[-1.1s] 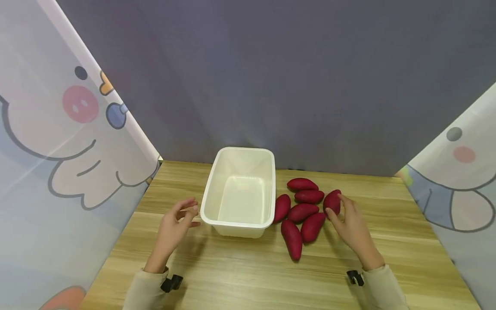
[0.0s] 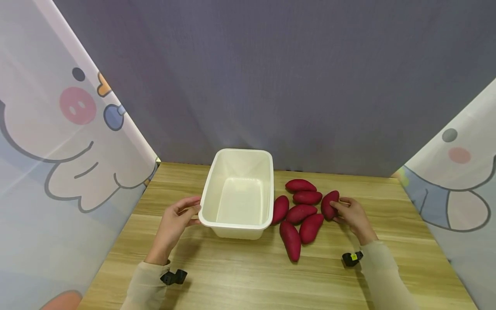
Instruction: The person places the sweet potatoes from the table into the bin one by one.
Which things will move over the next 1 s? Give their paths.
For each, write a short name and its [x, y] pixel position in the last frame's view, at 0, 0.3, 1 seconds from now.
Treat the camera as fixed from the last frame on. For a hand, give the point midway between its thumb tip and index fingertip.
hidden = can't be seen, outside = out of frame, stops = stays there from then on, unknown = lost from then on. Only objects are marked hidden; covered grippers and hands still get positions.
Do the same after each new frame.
red sweet potato: [329, 205] [329, 204] [304, 175]
right hand: [339, 203] [339, 201] [312, 172]

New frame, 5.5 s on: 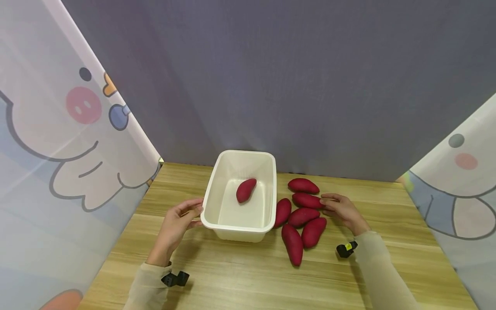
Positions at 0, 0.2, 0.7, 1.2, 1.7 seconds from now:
red sweet potato: [307, 201] [306, 201] [307, 200] [303, 185] [282, 162]
right hand: [324, 201] [325, 201] [326, 198] [321, 184] [300, 156]

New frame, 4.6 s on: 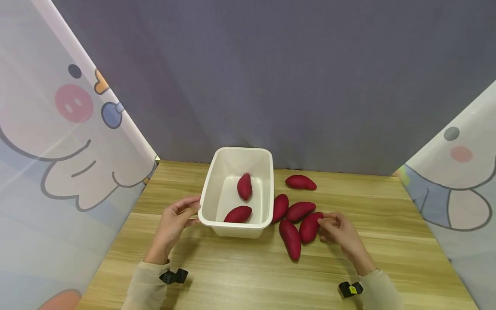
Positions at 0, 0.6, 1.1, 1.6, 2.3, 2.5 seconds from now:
red sweet potato: [311, 226] [310, 227] [311, 227] [313, 209] [276, 162] [258, 155]
right hand: [324, 221] [321, 220] [320, 222] [324, 203] [284, 152] [265, 144]

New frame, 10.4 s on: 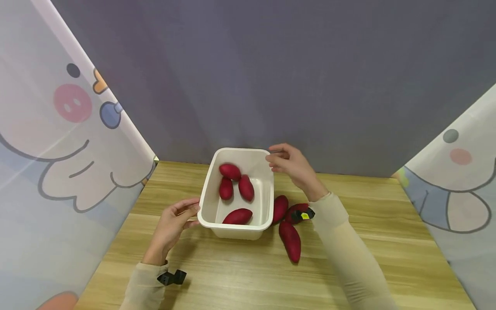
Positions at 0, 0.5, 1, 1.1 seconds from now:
right hand: [268, 154] [304, 184] [312, 202] [312, 204]

